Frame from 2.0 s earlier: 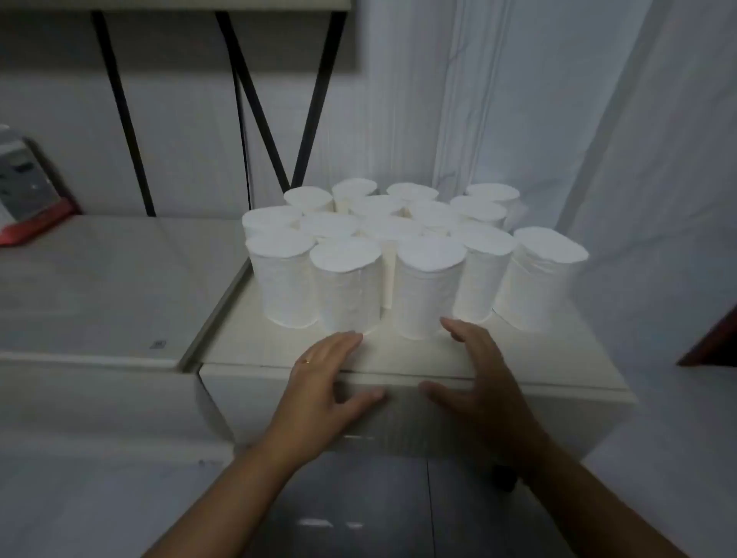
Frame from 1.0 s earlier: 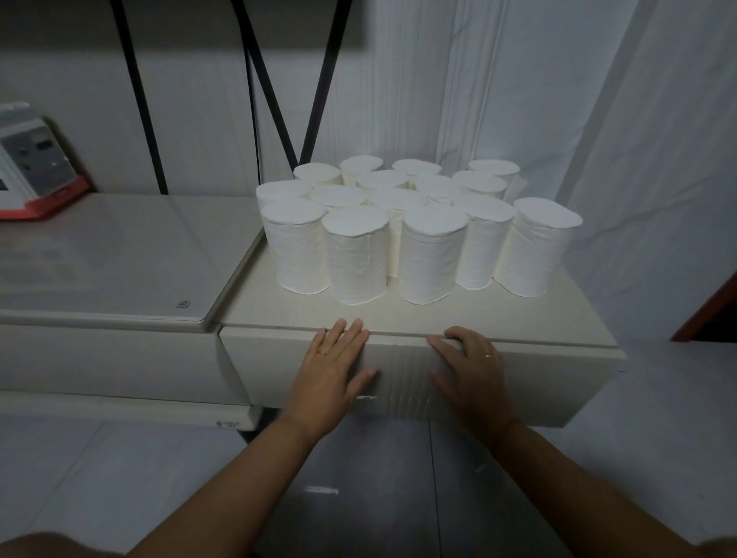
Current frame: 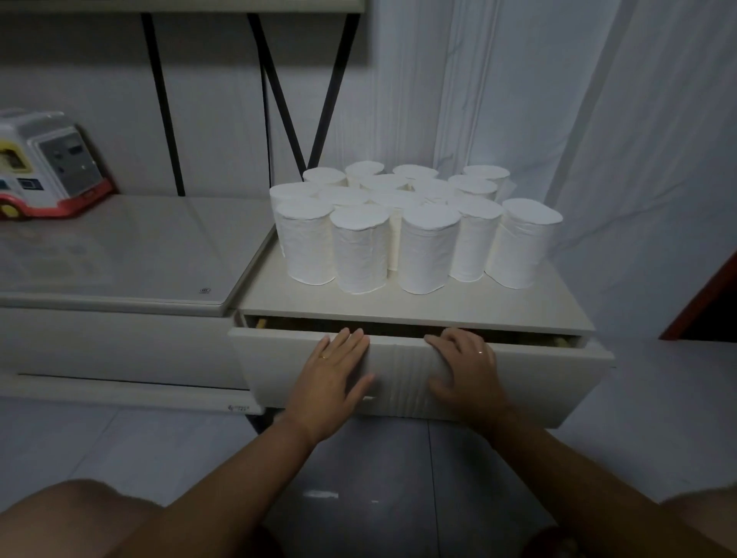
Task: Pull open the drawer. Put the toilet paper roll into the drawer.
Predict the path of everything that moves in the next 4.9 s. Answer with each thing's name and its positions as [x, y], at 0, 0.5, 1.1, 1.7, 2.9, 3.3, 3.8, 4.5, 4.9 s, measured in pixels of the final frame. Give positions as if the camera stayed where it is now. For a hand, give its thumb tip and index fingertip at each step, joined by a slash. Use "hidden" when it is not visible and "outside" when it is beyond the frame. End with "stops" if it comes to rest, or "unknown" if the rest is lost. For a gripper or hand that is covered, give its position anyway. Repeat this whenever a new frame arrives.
wooden drawer with grey front: [415, 370] [418, 393] [416, 423] [419, 439] [403, 422] stops
white toilet paper roll: [362, 249] [362, 249] [362, 249] [362, 249] [360, 245] [360, 253] [335, 349] [335, 371] [324, 377]
left hand: [373, 370]/[367, 330] [371, 438]/[364, 378] [360, 525]/[359, 438] [360, 554]/[368, 482] [277, 356]/[269, 323] [282, 356]/[267, 323] stops
right hand: [430, 377]/[429, 337] [438, 441]/[433, 382] [434, 538]/[435, 448] outside/[440, 499] [333, 258]/[392, 227] [330, 259]/[385, 228] [320, 388]/[344, 317] [340, 398]/[338, 318] [327, 396]/[312, 337]

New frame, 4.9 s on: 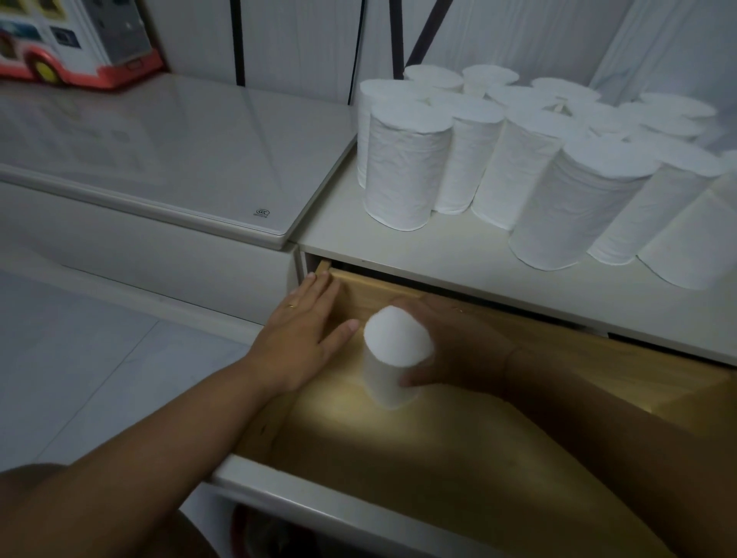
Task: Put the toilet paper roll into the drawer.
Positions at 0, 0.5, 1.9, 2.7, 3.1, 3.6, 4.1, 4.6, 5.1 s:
white toilet paper roll: [396, 354] [357, 327] stops
white toilet paper roll: [407, 164] [407, 164] [382, 172] [405, 209] [434, 316] [428, 361] [428, 365] [401, 384] [355, 385]
left hand: [355, 319]/[340, 271] [341, 312]/[338, 271] stops
right hand: [398, 381]/[388, 299] [354, 343]/[379, 277] [364, 184]/[426, 146] [378, 230]/[433, 168] [415, 370]/[454, 267] [413, 404]/[439, 324] [431, 383]/[418, 303] [391, 383]/[412, 337] [358, 373]/[367, 366]

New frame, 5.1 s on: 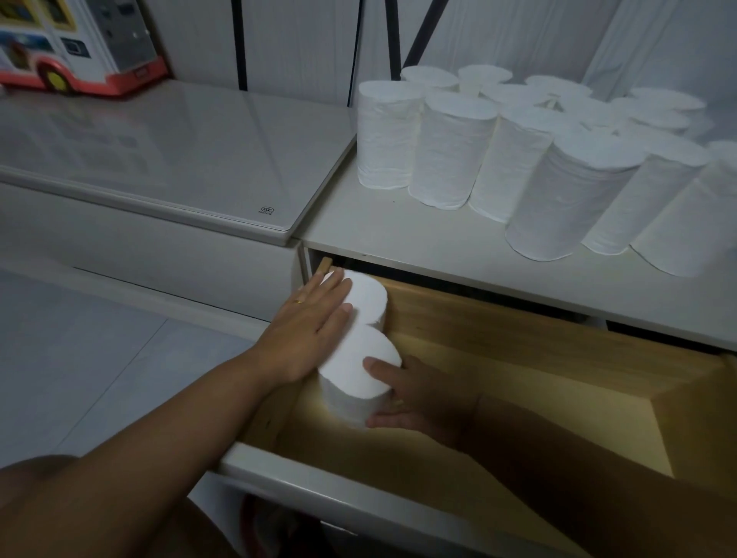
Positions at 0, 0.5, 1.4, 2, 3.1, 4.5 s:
white toilet paper roll: [358, 374] [340, 371] [340, 370] [347, 366] stops
white toilet paper roll: [572, 194] [572, 194] [572, 194] [572, 194] [481, 311] [447, 376]
left hand: [347, 303]/[351, 272] [345, 302]/[352, 273] [350, 315]/[349, 274] [353, 312]/[351, 272] stops
right hand: [361, 361]/[370, 356] [334, 386]/[347, 336] [339, 391]/[351, 327] [467, 269]/[499, 237] [448, 361]/[488, 272] [447, 351]/[432, 331]

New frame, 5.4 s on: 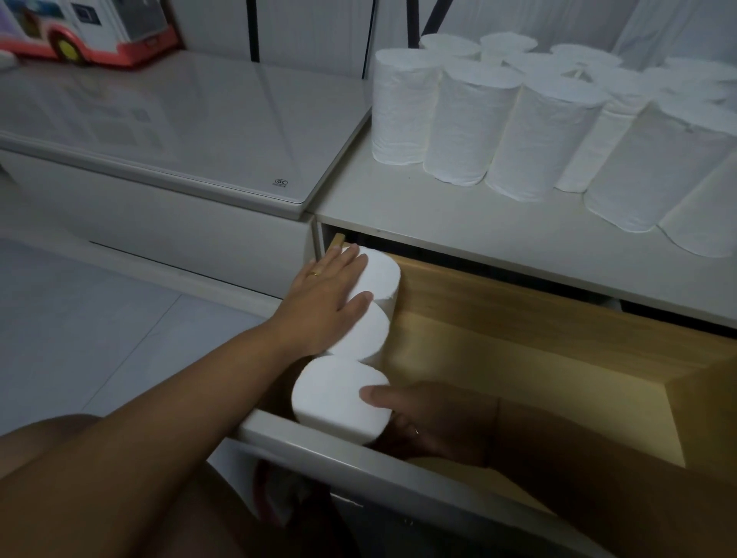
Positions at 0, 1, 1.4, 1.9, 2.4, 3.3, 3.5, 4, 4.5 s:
white toilet paper roll: [341, 403] [325, 393] stops
white toilet paper roll: [469, 123] [469, 123] [465, 125] [464, 155] [469, 160] [465, 301] [460, 331] [456, 339] [425, 317]
left hand: [367, 288]/[365, 248] [371, 285]/[368, 243] [372, 283]/[370, 241] [372, 283]/[370, 241] [371, 284]/[369, 242] [371, 283]/[368, 243] [371, 284]/[370, 245] [387, 288]/[388, 247] [396, 291]/[396, 250]
right hand: [356, 394]/[357, 406] [460, 123]/[494, 77] [440, 100]/[482, 52] [435, 123]/[494, 78] [457, 153]/[488, 81] [466, 340]/[474, 229] [450, 362]/[466, 278] [482, 368]/[445, 280] [420, 334]/[439, 272]

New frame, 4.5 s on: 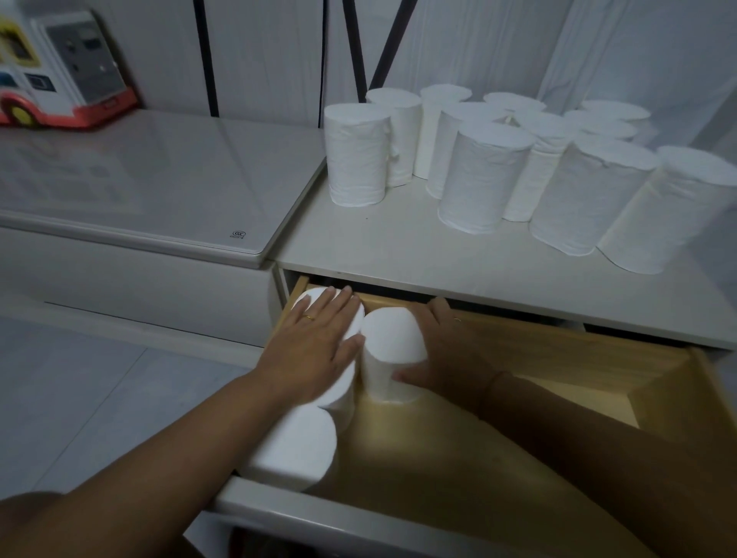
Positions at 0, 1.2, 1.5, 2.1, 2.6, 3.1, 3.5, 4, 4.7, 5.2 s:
white toilet paper roll: [393, 353] [404, 338] stops
white toilet paper roll: [357, 154] [357, 154] [358, 153] [371, 167] [454, 246] [501, 360] [481, 387] [482, 391] [397, 402] [394, 402]
left hand: [359, 331]/[358, 290] [365, 301]/[355, 254] [362, 305]/[344, 255] [360, 306]/[345, 257] [385, 335]/[378, 277] [385, 342]/[382, 292] [383, 341]/[381, 293] [382, 341]/[385, 297] stops
right hand: [388, 372]/[402, 308] [336, 172]/[408, 144] [318, 158]/[396, 142] [337, 176]/[399, 150] [427, 280]/[476, 216] [484, 415]/[505, 319] [470, 434]/[492, 345] [501, 377]/[486, 355] [409, 380]/[411, 387] [407, 386]/[399, 373]

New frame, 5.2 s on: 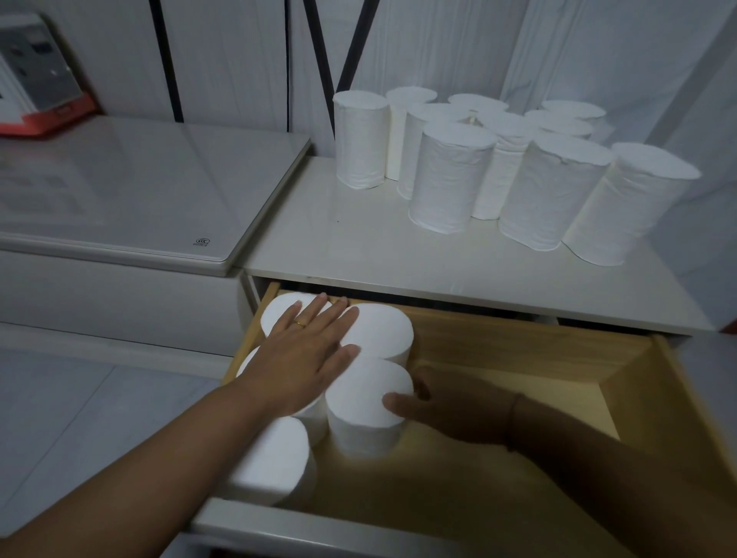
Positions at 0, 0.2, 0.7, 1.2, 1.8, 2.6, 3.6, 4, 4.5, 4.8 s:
white toilet paper roll: [449, 177] [449, 177] [447, 177] [409, 180] [408, 192] [478, 341] [451, 410] [453, 448] [405, 478] [374, 476]
right hand: [380, 389]/[373, 376] [411, 269]/[425, 265] [440, 202]/[487, 178] [400, 194]/[446, 158] [384, 204]/[421, 159] [452, 384]/[468, 302] [458, 390]/[442, 368] [457, 427]/[450, 408] [410, 461]/[409, 469] [396, 468]/[394, 485]

